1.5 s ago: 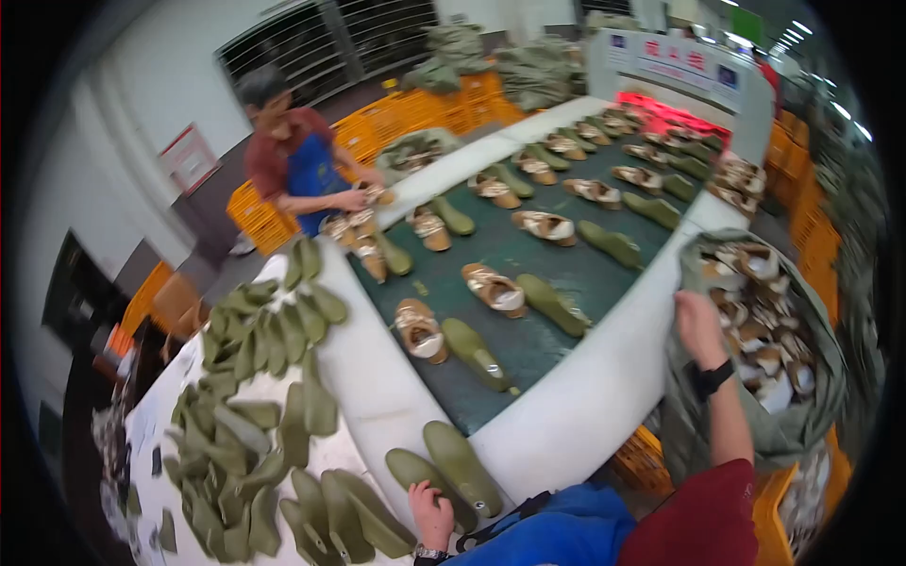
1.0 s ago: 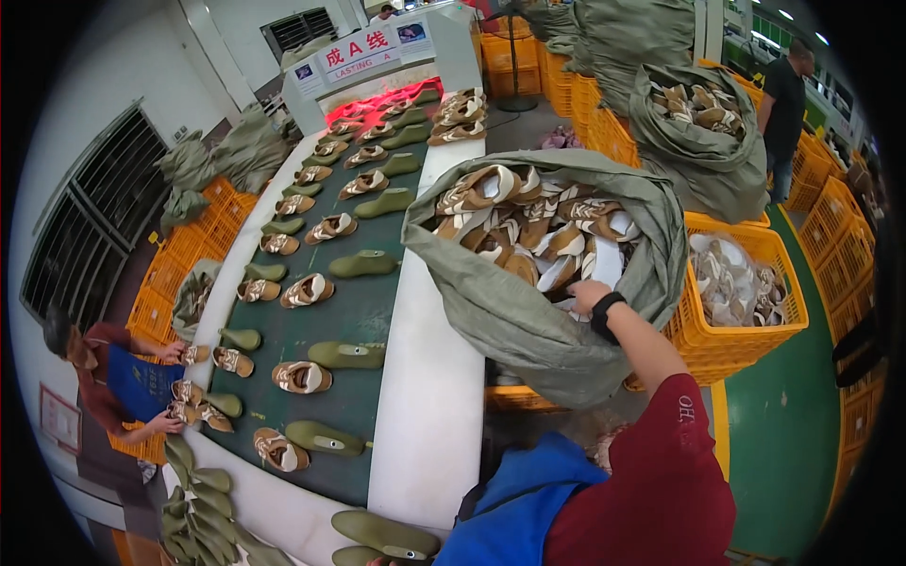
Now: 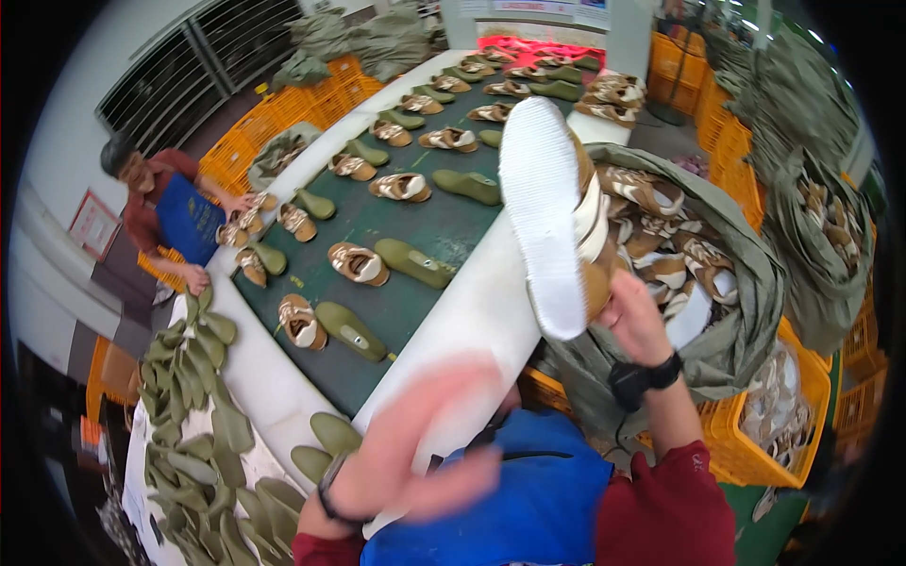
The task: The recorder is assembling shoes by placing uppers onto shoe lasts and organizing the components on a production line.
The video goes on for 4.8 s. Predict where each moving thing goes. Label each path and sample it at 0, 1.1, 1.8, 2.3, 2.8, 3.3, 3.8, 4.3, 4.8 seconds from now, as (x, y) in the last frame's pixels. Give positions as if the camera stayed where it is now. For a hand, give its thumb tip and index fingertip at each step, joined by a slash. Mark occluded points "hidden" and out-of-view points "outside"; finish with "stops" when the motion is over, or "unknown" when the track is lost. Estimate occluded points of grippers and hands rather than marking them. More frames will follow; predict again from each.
brown shoe upper with white stripes: (558, 219) (407, 370) (414, 400) (421, 402) (388, 368) stops
brown shoe upper with white stripes: hidden hidden hidden (592, 202) (331, 404) (401, 415) (366, 413) (355, 404) (346, 401)
left hand: (476, 482)/(485, 438) (386, 382)/(374, 357) (420, 420)/(410, 402) (426, 422)/(416, 399) (416, 447)/(402, 424) (389, 440)/(373, 429) (364, 442)/(354, 433) (352, 432)/(341, 415) (370, 422)/(363, 411)
right hand: (604, 282)/(591, 285) (443, 371)/(416, 346) (563, 211)/(561, 194) (601, 216)/(596, 205) (394, 429)/(381, 404) (440, 483)/(433, 470) (382, 427)/(370, 420) (376, 421)/(373, 421) (377, 414)/(360, 403)

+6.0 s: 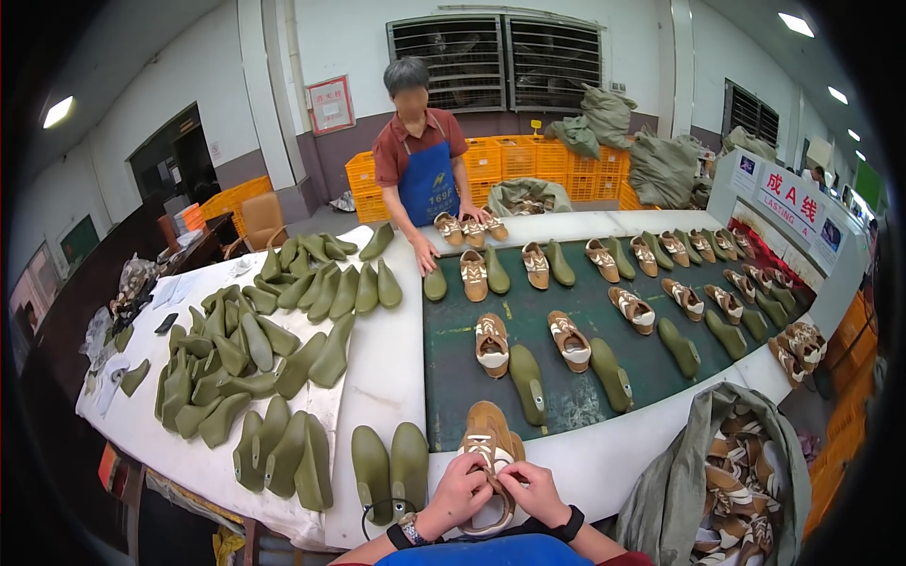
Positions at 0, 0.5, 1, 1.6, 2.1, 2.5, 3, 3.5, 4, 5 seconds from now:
brown shoe upper with white stripes: (515, 447) (515, 447) (515, 447) (515, 447) (515, 447) (515, 447) (515, 447) (515, 447) (574, 457) (586, 462)
brown shoe upper with white stripes: (487, 460) (480, 462) (480, 462) (470, 464) (478, 463) (474, 466) (469, 472) (463, 481) (496, 482) (496, 482)
green shoe last: (409, 464) (409, 464) (409, 464) (409, 464) (409, 464) (409, 464) (409, 464) (409, 464) (409, 464) (466, 397)
left hand: (490, 486)/(484, 484) (489, 484)/(485, 482) (484, 489)/(479, 487) (468, 484)/(467, 478) (476, 491)/(478, 477) (465, 482)/(469, 470) (463, 486)/(464, 473) (457, 493)/(458, 478) (358, 520)/(352, 501) (384, 524)/(384, 501)
right hand: (501, 480)/(501, 470) (494, 483)/(495, 472) (495, 483)/(494, 469) (481, 493)/(480, 473) (490, 486)/(488, 468) (491, 485)/(489, 463) (487, 498)/(484, 468) (474, 539)/(473, 519) (561, 502)/(570, 493) (458, 417)/(459, 412)

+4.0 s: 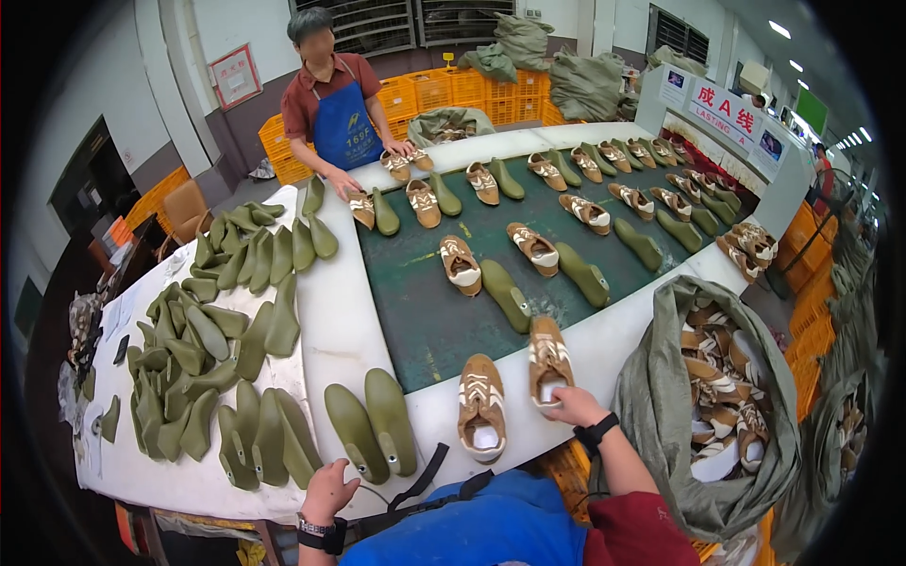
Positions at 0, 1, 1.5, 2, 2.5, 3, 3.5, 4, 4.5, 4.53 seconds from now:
green shoe last: (391, 420) (415, 326) (421, 320) (441, 319) stops
left hand: (359, 484)/(347, 466) (385, 480)/(377, 456) (387, 471)/(375, 451) (377, 481)/(372, 453) (349, 546)/(360, 534) (356, 541)/(365, 530) (377, 537)/(380, 512) (366, 531)/(372, 512) (358, 531)/(364, 497) (358, 529)/(362, 494)
right hand: (549, 413)/(555, 402) (423, 350)/(422, 345) (437, 344)/(433, 342) (404, 511)/(403, 509) (469, 497)/(477, 504) (494, 546)/(473, 520) (503, 520)/(509, 521) (552, 462)/(553, 463) (371, 472)/(375, 448) (372, 473)/(379, 451)

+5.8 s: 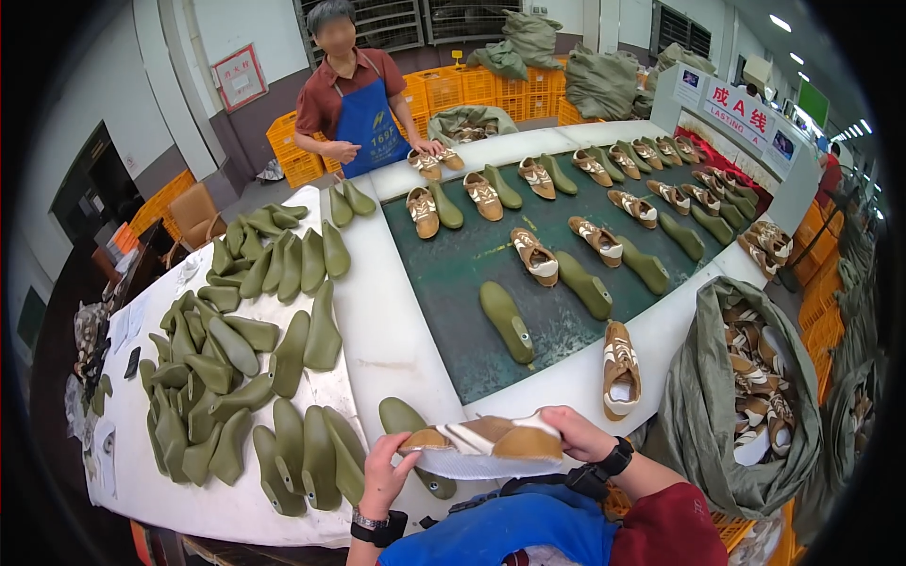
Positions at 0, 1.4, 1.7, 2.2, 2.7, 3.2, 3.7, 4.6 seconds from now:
brown shoe upper with white stripes: (484, 446) (525, 405) (519, 417) (488, 380) (462, 270) (492, 275) stops
green shoe last: (411, 436) (411, 436) (411, 436) (411, 436) (411, 436) (411, 436) (412, 436) (468, 411)
green shoe last: (348, 454) (348, 454) (348, 454) (348, 454) (348, 454) (348, 454) (353, 454) (431, 423)
left hand: (418, 455)/(406, 436) (466, 523)/(483, 513) (470, 511)/(478, 508) (452, 474)/(438, 454) (451, 492)/(444, 471) (447, 484)/(443, 461) (358, 475)/(331, 461) (449, 452)/(430, 422)
right hand: (538, 409)/(527, 428) (533, 403)/(543, 401) (530, 411)/(538, 409) (496, 394)/(500, 388) (470, 298)/(470, 291) (449, 393)/(437, 383) (421, 478)/(412, 461) (462, 449)/(458, 430)

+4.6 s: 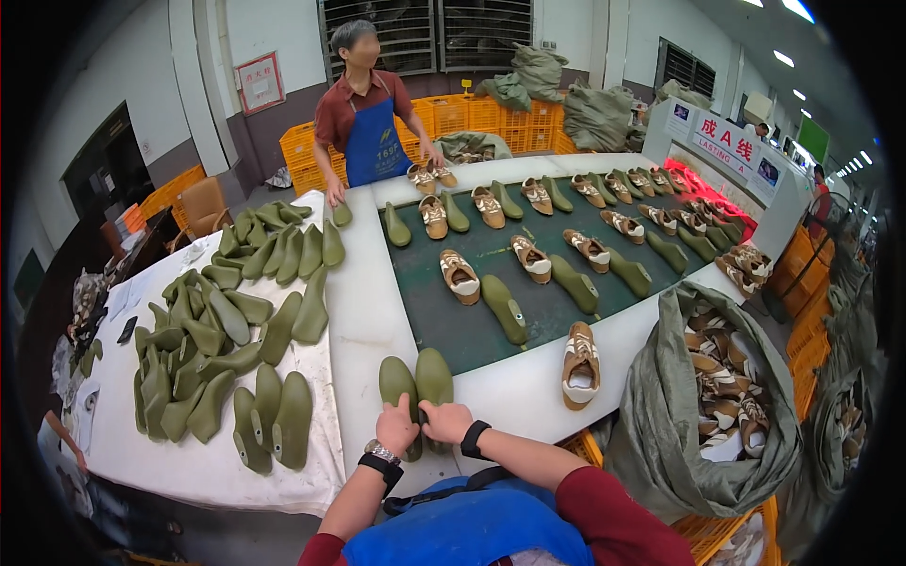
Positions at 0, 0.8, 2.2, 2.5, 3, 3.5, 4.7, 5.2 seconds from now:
green shoe last: (293, 420) (300, 402) (373, 408) stops
green shoe last: (249, 432) (249, 432) (249, 432) (249, 432) (249, 432) (249, 432) (251, 423) (311, 425)
left hand: (414, 426)/(399, 396) (318, 427)/(291, 403) (386, 427)/(377, 416) (385, 420)/(376, 410) (384, 420)/(377, 410) (384, 423)/(370, 409) (297, 419)/(270, 404) (320, 446)/(293, 432)
right hand: (426, 422)/(424, 405) (439, 425)/(436, 408) (433, 435)/(432, 419) (433, 431)/(432, 412) (533, 477)/(542, 476) (481, 418)/(466, 400) (443, 425)/(444, 408) (441, 426)/(442, 409)

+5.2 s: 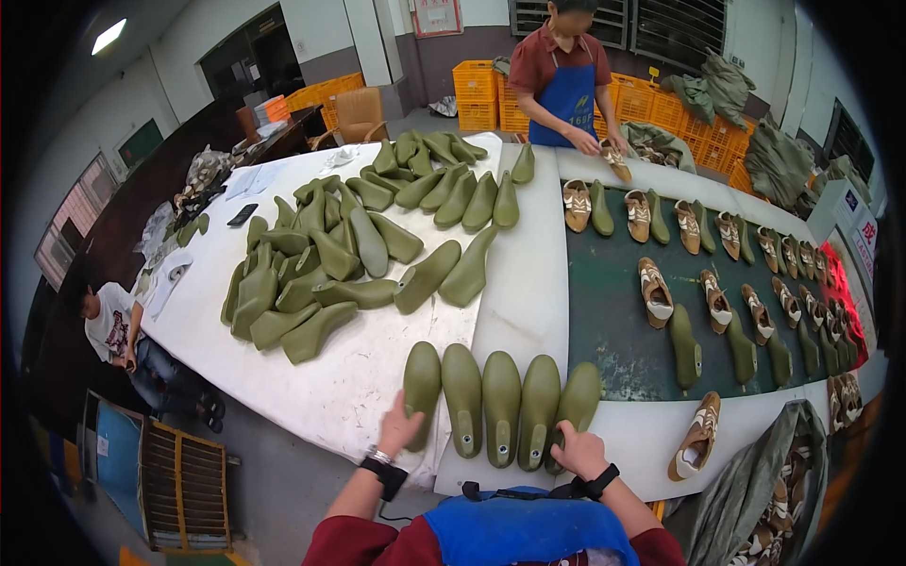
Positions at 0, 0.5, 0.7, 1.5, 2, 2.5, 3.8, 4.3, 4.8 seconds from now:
green shoe last: (467, 270) (467, 270) (467, 270) (506, 305) (517, 312) stops
green shoe last: (428, 276) (428, 276) (428, 276) (428, 276) (427, 283) (487, 305) stops
left hand: (421, 416)/(398, 390) (444, 347)/(439, 313) (460, 287)/(456, 260) (518, 319)/(494, 303) (424, 295)/(418, 276) (494, 319)/(482, 304) (539, 445)/(540, 424) stops

